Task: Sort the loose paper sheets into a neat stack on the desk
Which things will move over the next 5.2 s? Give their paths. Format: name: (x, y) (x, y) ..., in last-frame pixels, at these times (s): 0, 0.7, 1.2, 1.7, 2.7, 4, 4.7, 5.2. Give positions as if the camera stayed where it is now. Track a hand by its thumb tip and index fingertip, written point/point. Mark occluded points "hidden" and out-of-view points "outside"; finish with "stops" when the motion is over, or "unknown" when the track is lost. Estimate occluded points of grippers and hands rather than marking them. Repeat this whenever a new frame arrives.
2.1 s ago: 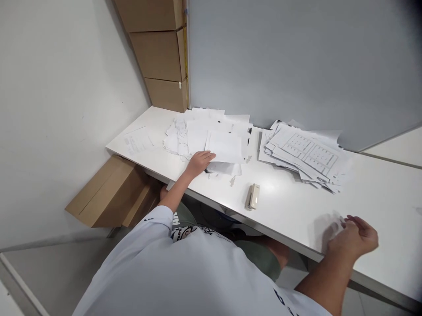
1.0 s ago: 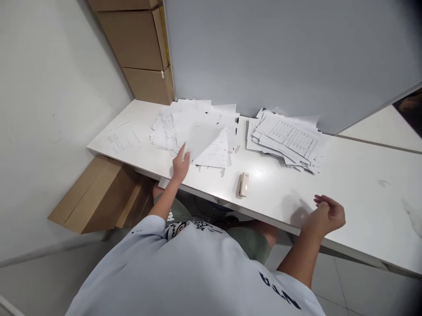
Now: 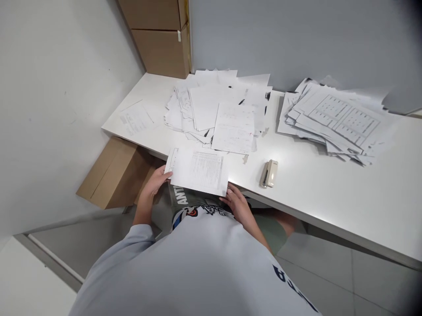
white printed text sheets: (198, 171) (208, 170) (215, 157) (215, 163) (222, 151) (252, 178) (296, 222) (301, 221)
cream stapler: (269, 174) (269, 174) (269, 174) (269, 174) (269, 174) (269, 174) (275, 163) (274, 166)
left hand: (175, 172)/(177, 167) (186, 174)/(187, 173) (192, 150)/(191, 144) (190, 151)/(189, 150) (196, 150)/(192, 145) (213, 152)/(207, 137) (272, 177)/(279, 171) (274, 179)/(280, 171)
right hand: (229, 189)/(225, 184) (230, 189)/(226, 187) (237, 166)/(235, 162) (237, 171)/(232, 171) (245, 171)/(242, 172) (285, 191)/(274, 187) (314, 232)/(304, 224) (317, 231)/(311, 225)

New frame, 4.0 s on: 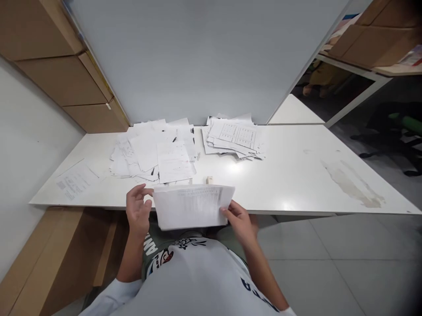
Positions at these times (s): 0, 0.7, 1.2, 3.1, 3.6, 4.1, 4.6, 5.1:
white printed text sheets: (191, 206) (237, 229) (241, 227) (249, 141) (235, 144) stops
white sheet with faint writing: (174, 162) (174, 162) (174, 162) (174, 162) (174, 162) (174, 162) (174, 177) (171, 191)
white sheet with printed grids: hidden hidden hidden hidden hidden hidden (144, 170) (132, 188)
cream stapler: (209, 180) (213, 183) (213, 186) (214, 193) (213, 194) stops
left hand: (150, 197)/(144, 185) (215, 196)/(219, 188) (216, 196)/(220, 188) (220, 205)/(221, 192) (218, 206)/(218, 193) (175, 180)/(169, 164) (140, 189)/(143, 187) (122, 216)/(125, 218)
right hand: (221, 206)/(216, 204) (260, 230)/(256, 226) (263, 228)/(261, 224) (269, 139)/(271, 144) (261, 192)/(268, 181) unknown

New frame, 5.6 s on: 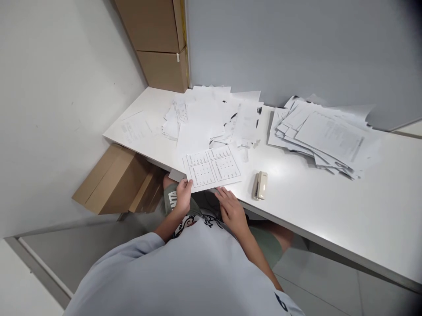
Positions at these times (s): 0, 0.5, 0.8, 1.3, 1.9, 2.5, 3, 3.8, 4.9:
white sheet with printed grids: (212, 167) (211, 179) (207, 180) (203, 185) (211, 188) (215, 200) (239, 211) (296, 228) (332, 135)
left hand: (194, 179)/(192, 182) (192, 185)/(194, 186) (192, 184)/(195, 184) (189, 189)/(187, 179) (198, 170)/(195, 165) (200, 184)/(193, 175) (201, 184)/(198, 177) (277, 186)/(285, 176) (191, 180)/(195, 172)
right hand: (224, 204)/(213, 193) (228, 209)/(223, 203) (229, 209)/(225, 200) (228, 199)/(227, 199) (232, 189)/(234, 186) (247, 207)/(247, 204) (260, 217)/(259, 214) (320, 240)/(318, 233) (367, 144)/(376, 145)

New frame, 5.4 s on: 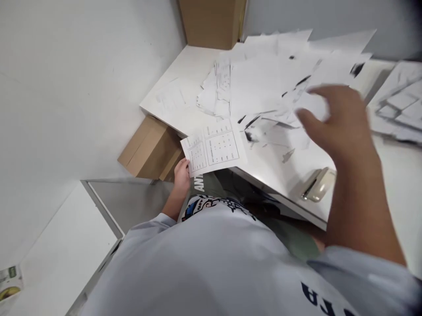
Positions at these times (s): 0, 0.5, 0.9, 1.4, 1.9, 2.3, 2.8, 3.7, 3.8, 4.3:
white sheet with printed grids: (212, 147) (220, 160) (223, 160) hidden hidden hidden hidden hidden hidden hidden
white printed form sheet: hidden (256, 100) (228, 158) (219, 158) (244, 142) (245, 143) (244, 143) (332, 231) (329, 234) (337, 230)
cream stapler: (318, 184) (318, 184) (318, 184) (318, 184) (318, 184) (318, 184) (318, 184) (328, 174) (322, 178) (319, 175)
left hand: (187, 157)/(186, 157) (198, 165)/(199, 163) (196, 158)/(204, 156) (203, 158)/(198, 149) (210, 138)/(205, 122) (211, 134)/(205, 124) (212, 137)/(211, 132) (309, 177)/(328, 169) (316, 187)/(339, 174) (312, 192)/(338, 178)
right hand: (301, 113)/(309, 91) (277, 106)/(274, 108) (248, 161)/(252, 155) (237, 168)/(245, 157) (261, 156)/(267, 151) (262, 159)/(270, 152) (260, 161)/(263, 155) (350, 258)/(357, 252) (352, 258)/(359, 250) (359, 256)/(364, 247)

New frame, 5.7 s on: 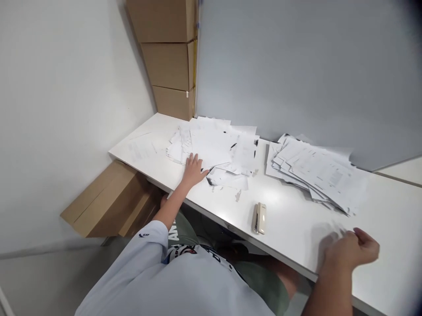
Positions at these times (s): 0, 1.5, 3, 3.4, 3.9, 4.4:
blank white sheets: hidden (219, 179) (204, 197) (204, 199) (210, 203) (211, 194)
left hand: (208, 170)/(203, 161) (199, 190)/(203, 181) (181, 197)/(179, 205) (183, 202)/(182, 201) (190, 207)/(188, 206) (191, 191)/(187, 185)
right hand: (345, 229)/(355, 224) (350, 233)/(351, 228) (227, 214)/(226, 215) (226, 220)/(226, 213) (229, 218)/(226, 209) (229, 206)/(228, 202)

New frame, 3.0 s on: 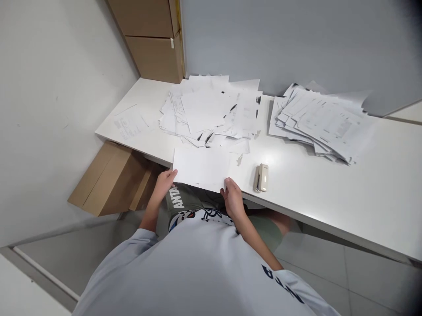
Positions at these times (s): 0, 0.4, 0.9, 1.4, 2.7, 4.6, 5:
blank white sheets: (202, 168) (202, 169) (208, 172) (208, 163) (288, 214) (334, 122) (334, 122)
blank white sheet: hidden hidden hidden hidden hidden (211, 108) (227, 131)
left hand: (178, 171)/(178, 178) (181, 175)/(180, 174) (189, 179)/(187, 178) (188, 163)/(184, 158) (284, 182)/(289, 172) (209, 135)/(198, 119) (207, 147)/(219, 140)
right hand: (226, 179)/(225, 181) (225, 185)/(225, 179) (228, 183)/(225, 175) (228, 171)/(226, 168) (309, 224)/(304, 218) (382, 230)/(389, 219) (359, 217)/(367, 210)

